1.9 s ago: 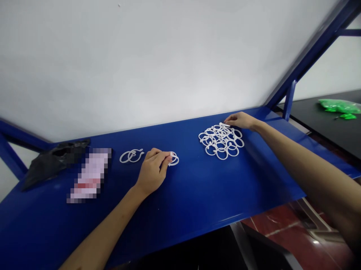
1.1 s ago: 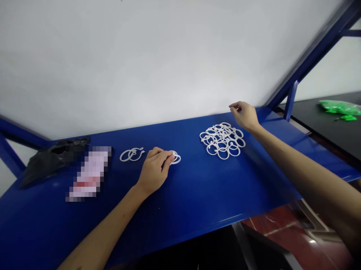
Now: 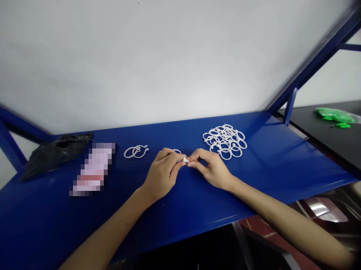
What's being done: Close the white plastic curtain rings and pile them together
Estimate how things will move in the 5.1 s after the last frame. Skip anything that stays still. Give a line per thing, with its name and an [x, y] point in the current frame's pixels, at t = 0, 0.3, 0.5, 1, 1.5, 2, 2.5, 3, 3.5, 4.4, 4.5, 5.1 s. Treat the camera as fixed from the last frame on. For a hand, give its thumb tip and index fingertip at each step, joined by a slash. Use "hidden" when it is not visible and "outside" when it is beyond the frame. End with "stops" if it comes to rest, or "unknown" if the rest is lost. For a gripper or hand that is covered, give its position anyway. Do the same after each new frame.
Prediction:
white plastic curtain ring: [184, 160] [213, 121] [216, 125] stops
white plastic curtain ring: [175, 154] [175, 154] [175, 154] [175, 154] [178, 152] [182, 163] [181, 164] [183, 157] [206, 130] stops
white plastic curtain ring: [140, 151] [140, 151] [140, 151] [140, 151] [140, 151] [140, 151] [140, 151] [140, 151] [151, 152] [170, 152] [172, 154] [179, 156]
white plastic curtain ring: [138, 151] [138, 151] [138, 151] [138, 151] [138, 151] [138, 151] [138, 151] [138, 151] [147, 154] [167, 160] stops
white plastic curtain ring: [130, 153] [130, 153] [130, 153] [130, 153] [130, 153] [130, 153] [130, 153] [130, 153] [141, 156] [165, 163] stops
left hand: [181, 161]/[186, 161] [172, 152]/[174, 146] [170, 154]/[171, 148] [163, 159]/[176, 156] [175, 153]/[176, 155] [176, 159]/[179, 164] [175, 161]/[178, 170] [177, 157]/[182, 155] [142, 152]/[149, 145] [167, 148]/[165, 147] [171, 150]/[168, 148] [173, 157]/[171, 158]
right hand: [188, 163]/[188, 165] [214, 125]/[212, 127] [218, 124]/[217, 126] [222, 123]/[216, 124] [182, 153]/[180, 148] [186, 163]/[184, 167] [187, 166]/[184, 171] [185, 159]/[185, 158] [209, 131]/[207, 134] [174, 156]/[171, 151] [176, 155]/[175, 153] [181, 154]/[176, 153]

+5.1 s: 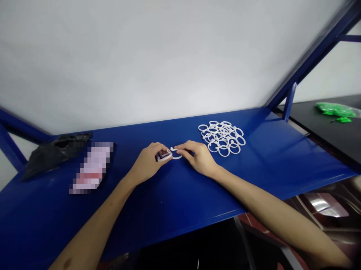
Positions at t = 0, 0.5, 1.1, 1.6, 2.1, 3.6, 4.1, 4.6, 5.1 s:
white plastic curtain ring: [176, 154] [178, 153] [178, 152] [174, 153] [175, 159] [201, 138] stops
white plastic curtain ring: [165, 157] [174, 158] [170, 155] [163, 153] [163, 153] [164, 154] [163, 154] [173, 156] [175, 158]
left hand: [171, 155]/[169, 156] [171, 154]/[171, 149] [171, 156]/[172, 151] [171, 151]/[171, 150] [172, 157]/[176, 162] [172, 157]/[168, 145] [161, 161]/[167, 146] [175, 158]/[172, 160] [173, 153]/[174, 158]
right hand: [178, 151]/[173, 151] [179, 150]/[175, 151] [180, 150]/[177, 151] [177, 151]/[175, 152] [179, 159]/[175, 164] [207, 139]/[205, 139] [207, 136]/[203, 135] [178, 163]/[172, 160] [178, 160]/[178, 158]

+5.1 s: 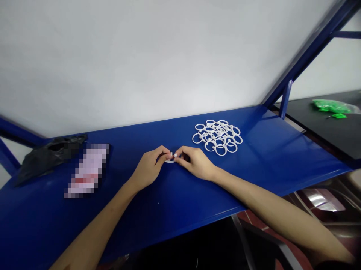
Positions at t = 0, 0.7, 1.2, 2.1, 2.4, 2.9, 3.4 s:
white plastic curtain ring: [171, 158] [208, 140] [207, 139] [206, 137] [206, 137] [206, 137] hidden
white plastic curtain ring: hidden [173, 156] [173, 156] [173, 157] [174, 162] [173, 164] [202, 147]
left hand: [170, 154]/[170, 159] [171, 154]/[172, 158] [172, 155]/[173, 158] [171, 152]/[172, 154] [170, 160]/[174, 166] [171, 156]/[174, 152] [167, 155]/[168, 151]
right hand: [175, 160]/[174, 159] [203, 139]/[208, 137] [202, 136]/[206, 136] [176, 155]/[176, 156] [179, 162]/[177, 168] [177, 159]/[173, 159] [206, 141]/[205, 144]

